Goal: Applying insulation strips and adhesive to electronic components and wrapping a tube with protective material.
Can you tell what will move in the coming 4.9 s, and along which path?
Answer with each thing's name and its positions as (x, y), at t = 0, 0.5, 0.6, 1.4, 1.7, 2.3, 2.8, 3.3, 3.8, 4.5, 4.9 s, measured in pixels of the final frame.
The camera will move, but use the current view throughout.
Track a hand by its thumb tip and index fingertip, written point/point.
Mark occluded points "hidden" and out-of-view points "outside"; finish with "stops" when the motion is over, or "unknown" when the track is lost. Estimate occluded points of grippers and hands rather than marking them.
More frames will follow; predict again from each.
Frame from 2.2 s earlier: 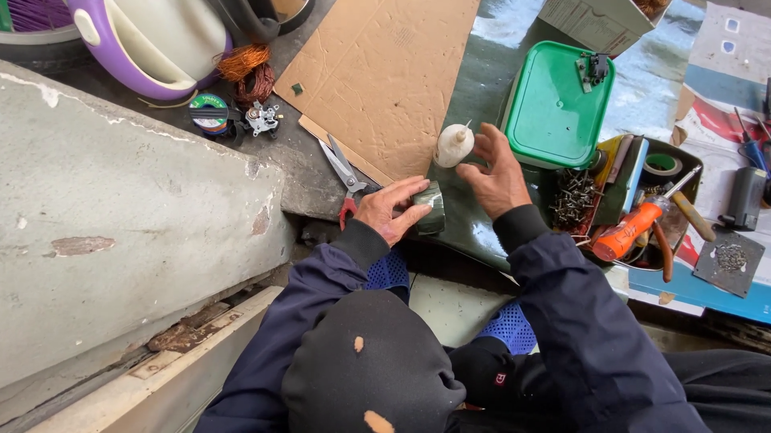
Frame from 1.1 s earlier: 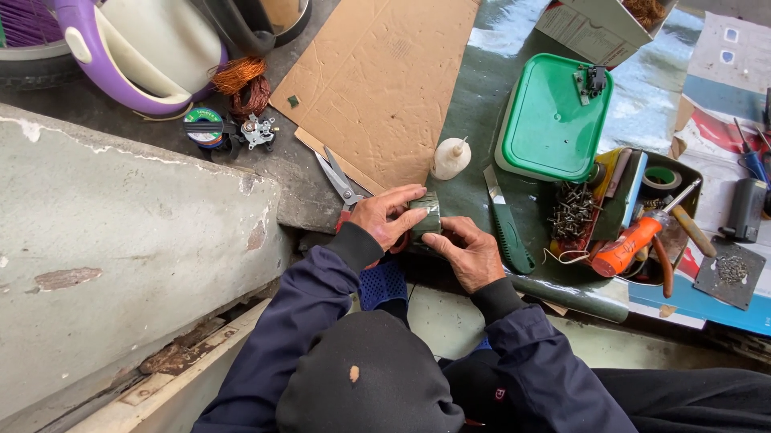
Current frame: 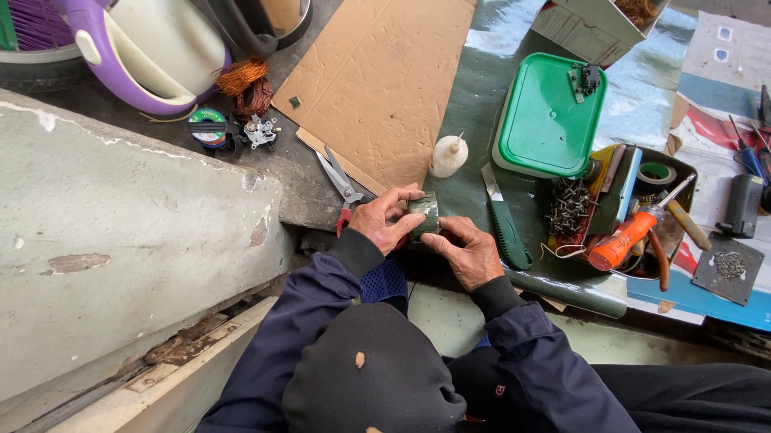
white glue bottle with nozzle: (448, 156) (448, 156) (448, 156) (448, 156) (448, 156) (448, 156) (448, 156) (442, 148) (487, 253) (481, 280) (477, 277)
left hand: (422, 216)/(419, 194) (414, 224)/(414, 204) (412, 228)/(412, 206) (419, 238)/(414, 229) (421, 240)/(415, 231) (422, 239)/(414, 234) (421, 237)/(412, 235) (419, 234)/(410, 234) (417, 222)/(409, 224) stops
right hand: (424, 239)/(429, 224) (425, 242)/(432, 228) (428, 240)/(436, 225) (426, 242)/(441, 238) (428, 239)/(443, 238) (429, 239)/(440, 241) (453, 218)/(445, 227) (425, 164)/(458, 129) (466, 265)/(492, 237) (467, 293)/(487, 265) (463, 287)/(481, 261)

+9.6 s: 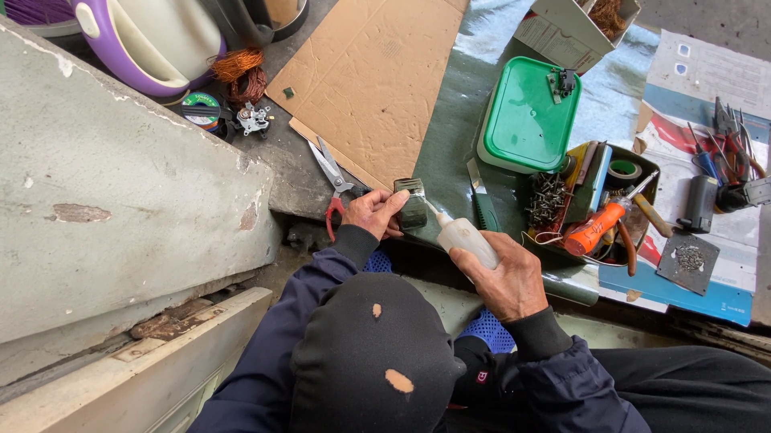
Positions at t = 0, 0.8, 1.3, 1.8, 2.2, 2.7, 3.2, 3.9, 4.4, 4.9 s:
white glue bottle with nozzle: (465, 244) (478, 240) (455, 217) (453, 231) (452, 228) (454, 231) (466, 256) (465, 269) (462, 267) (459, 260)
left hand: (406, 194)/(399, 207) (409, 197)/(400, 208) (414, 206)/(401, 213) (420, 215)/(404, 219) (432, 238)/(405, 218) (423, 216)/(413, 225) (426, 221)/(415, 215) (405, 202)/(407, 214) (408, 197)/(406, 213) (409, 198)/(408, 205)
right hand: (455, 254)/(471, 239) (474, 246)/(482, 230) (461, 214)/(449, 201) (455, 233)/(449, 216) (457, 228)/(448, 211) (458, 230)/(451, 213) (456, 265)/(470, 244) (457, 286)/(470, 260) (452, 281)/(470, 257) (445, 267)/(467, 256)

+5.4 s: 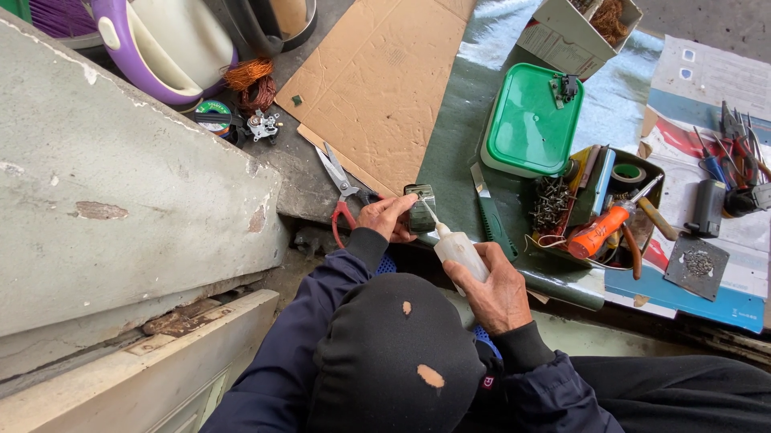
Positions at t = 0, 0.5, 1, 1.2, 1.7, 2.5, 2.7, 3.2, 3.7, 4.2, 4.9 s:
white glue bottle with nozzle: (460, 259) (459, 259) (466, 259) (481, 263) (477, 227) (461, 223) (462, 225) (460, 231) (460, 242) (457, 242) (455, 236)
left hand: (413, 200)/(412, 207) (413, 199)/(412, 206) (414, 201)/(413, 207) (413, 196)/(414, 203) (421, 204)/(418, 213) (421, 205)/(417, 213) (421, 206)/(417, 212) (426, 213)/(416, 218) (429, 226)/(418, 229) (431, 226)/(417, 225) (433, 222)/(417, 219)
right hand: (445, 265)/(467, 254) (444, 264)/(466, 254) (450, 263)/(473, 255) (468, 265)/(485, 259) (479, 223)/(473, 212) (466, 224)/(459, 207) (467, 224)/(459, 207) (466, 231)/(458, 215) (464, 242)/(457, 227) (460, 241)/(454, 225) (456, 236)/(452, 221)

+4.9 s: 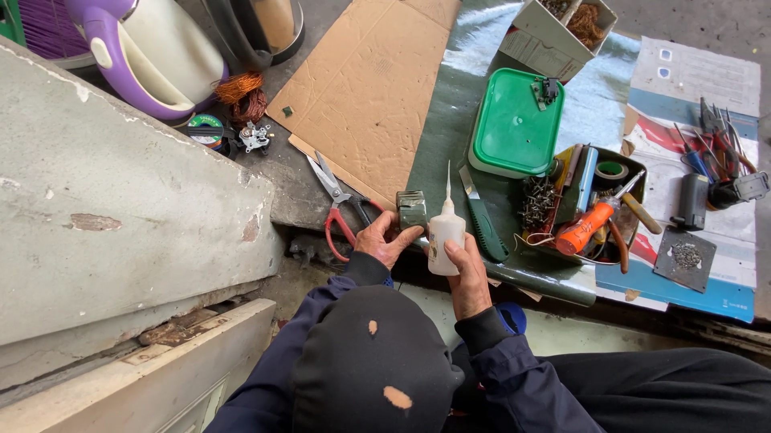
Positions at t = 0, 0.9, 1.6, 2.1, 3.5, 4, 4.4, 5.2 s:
white glue bottle with nozzle: (446, 243) (455, 259) (459, 266) (458, 267) (464, 267) (461, 251) stops
left hand: (424, 229)/(409, 227) (416, 222)/(404, 214) (407, 199)/(395, 208) (411, 202)/(397, 210) (408, 199)/(408, 196) stops
right hand: (446, 243)/(442, 228) (448, 263)/(456, 252) (441, 271)/(455, 262) (440, 271)/(455, 264) (449, 271)/(468, 266) (446, 255)/(468, 250) stops

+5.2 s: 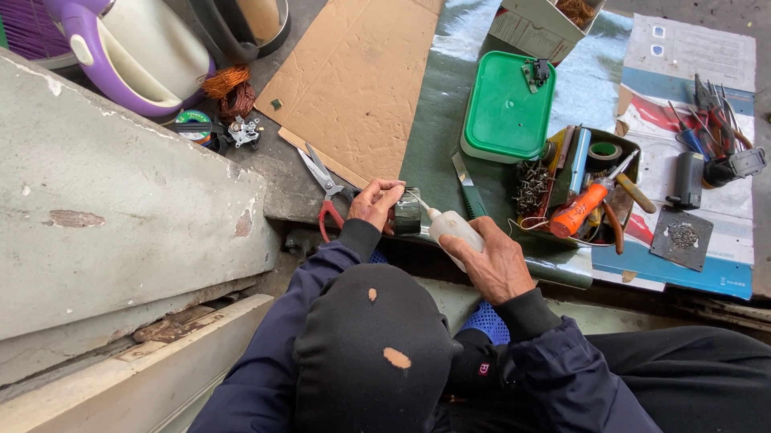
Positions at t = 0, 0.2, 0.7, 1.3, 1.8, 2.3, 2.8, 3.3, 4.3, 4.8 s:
dark green wrapped tube: (407, 210) (408, 210) (407, 211) (408, 211) (409, 213) (408, 219) (410, 199) (402, 192) stops
white glue bottle with nozzle: (455, 237) (452, 237) (455, 238) (452, 237) (469, 242) (447, 224) (435, 149) (427, 150) stops
left hand: (404, 188)/(403, 185) (404, 188)/(403, 185) (404, 188)/(403, 185) (404, 189)/(403, 186) (405, 191)/(403, 187) (406, 201)/(398, 190) (412, 202)/(394, 170) (405, 199)/(387, 168) (398, 198)/(389, 171) (408, 209)/(394, 175)
right hand: (439, 240)/(460, 234) (436, 241)/(457, 235) (439, 242)/(460, 237) (436, 243)/(457, 236) (458, 241)/(468, 240) (440, 224)/(449, 210) (419, 165)/(449, 134) (425, 187)/(428, 185) (406, 193)/(412, 199) (406, 203)/(407, 203)

